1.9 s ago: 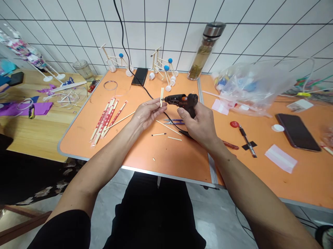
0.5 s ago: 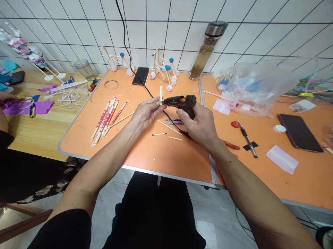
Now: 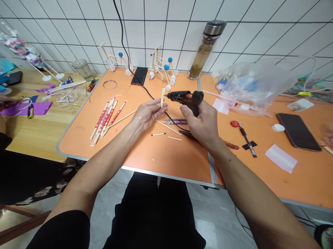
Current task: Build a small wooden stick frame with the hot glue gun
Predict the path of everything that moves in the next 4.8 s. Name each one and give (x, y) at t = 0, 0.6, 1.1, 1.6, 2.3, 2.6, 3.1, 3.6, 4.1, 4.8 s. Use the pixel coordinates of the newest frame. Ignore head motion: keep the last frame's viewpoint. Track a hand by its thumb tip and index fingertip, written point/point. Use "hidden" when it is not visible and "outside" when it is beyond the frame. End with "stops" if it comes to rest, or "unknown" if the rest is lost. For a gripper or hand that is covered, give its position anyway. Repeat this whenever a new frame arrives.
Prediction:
black hot glue gun: (188, 98) (187, 98) (188, 98) (189, 97) (192, 96) (193, 95) (194, 94) (191, 96) (187, 98) (183, 100)
right hand: (181, 105)/(181, 102) (181, 105)/(181, 102) (182, 104)/(183, 104) (182, 103)/(184, 104) (184, 103)/(186, 104) (184, 102)/(187, 104) (186, 102)/(188, 103) (183, 103)/(186, 105) (180, 105)/(182, 105) (177, 107)/(179, 110)

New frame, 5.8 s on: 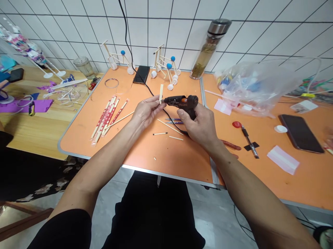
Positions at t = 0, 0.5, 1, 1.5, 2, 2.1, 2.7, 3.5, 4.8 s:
black hot glue gun: (184, 103) (231, 83) (212, 99) (218, 100) stops
pair of short wooden sticks: (161, 93) (161, 95) (166, 99) (176, 105) (181, 111) (181, 111) (182, 106) (180, 104) (180, 109)
left hand: (160, 103)/(163, 97) (160, 104)/(162, 99) (164, 106)/(167, 102) (174, 112)/(174, 107) (176, 118)/(180, 114) (176, 118)/(180, 114) (174, 107)/(177, 107) (170, 104)/(170, 104) (170, 112)/(172, 112)
right hand: (176, 110)/(176, 107) (221, 89)/(225, 88) (207, 105)/(217, 94) (197, 100)/(194, 95) (185, 108)/(183, 104) (183, 109)/(183, 103) (188, 104)/(190, 103) (187, 105)/(186, 100) (187, 105)/(186, 104)

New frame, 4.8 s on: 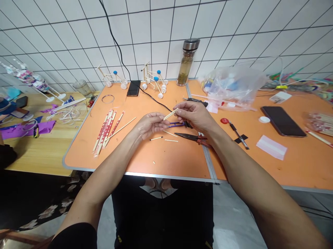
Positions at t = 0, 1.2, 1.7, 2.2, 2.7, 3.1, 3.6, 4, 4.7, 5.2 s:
pair of short wooden sticks: (170, 114) (169, 120) (169, 121) (168, 124) (166, 119) (168, 117) (167, 119) (168, 120) (164, 116) (157, 112)
left hand: (163, 118)/(164, 118) (169, 122)/(170, 123) (171, 120)/(172, 122) (177, 122)/(173, 125) (168, 116)/(166, 117) (173, 123)/(171, 119) (169, 125)/(169, 122) (168, 126)/(170, 122) (167, 118)/(169, 116) (161, 112)/(159, 112)
right hand: (174, 111)/(174, 109) (172, 119)/(171, 113) (171, 113)/(172, 115) (166, 118)/(169, 118) (168, 117)/(169, 111) (168, 117)/(170, 111) (172, 116)/(173, 110) (175, 108)/(178, 107) (171, 111)/(167, 113) (162, 118)/(165, 117)

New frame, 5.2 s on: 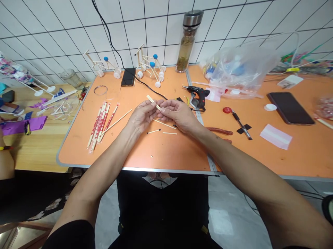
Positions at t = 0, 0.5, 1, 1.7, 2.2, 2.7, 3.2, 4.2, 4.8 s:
pair of short wooden sticks: (153, 102) (159, 102) (161, 102) (160, 103) (164, 109) (164, 109) (169, 106) (166, 106) (163, 111)
short wooden stick with black tips: (153, 131) (153, 131) (153, 131) (153, 131) (153, 131) (153, 131) (153, 131) (151, 107) (153, 110)
left hand: (158, 102)/(156, 103) (154, 93)/(152, 100) (157, 97)/(153, 103) (154, 98)/(152, 105) (158, 104)/(157, 110) (159, 103)/(157, 108) (149, 102)/(146, 104) (152, 105)/(150, 104) (156, 108)/(156, 109)
right hand: (158, 109)/(162, 108) (163, 104)/(168, 103) (164, 102)/(170, 99) (163, 106)/(168, 103) (165, 111)/(161, 111) (166, 111)/(162, 112) (170, 107)/(167, 107) (168, 107)/(164, 108) (165, 112)/(162, 113)

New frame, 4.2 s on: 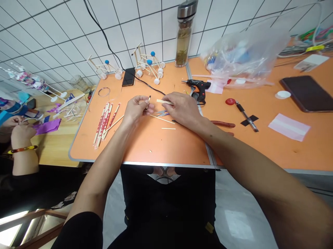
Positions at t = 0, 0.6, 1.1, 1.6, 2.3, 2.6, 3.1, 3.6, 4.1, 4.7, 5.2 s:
pair of short wooden sticks: (164, 102) (161, 107) stops
left hand: (150, 102)/(148, 101) (154, 105)/(154, 106) (155, 106)/(153, 106) (154, 107)/(154, 107) (155, 108)/(155, 107) (154, 107)/(155, 107) (155, 107)/(154, 108) stops
right hand: (166, 103)/(162, 104) (162, 108)/(160, 109) stops

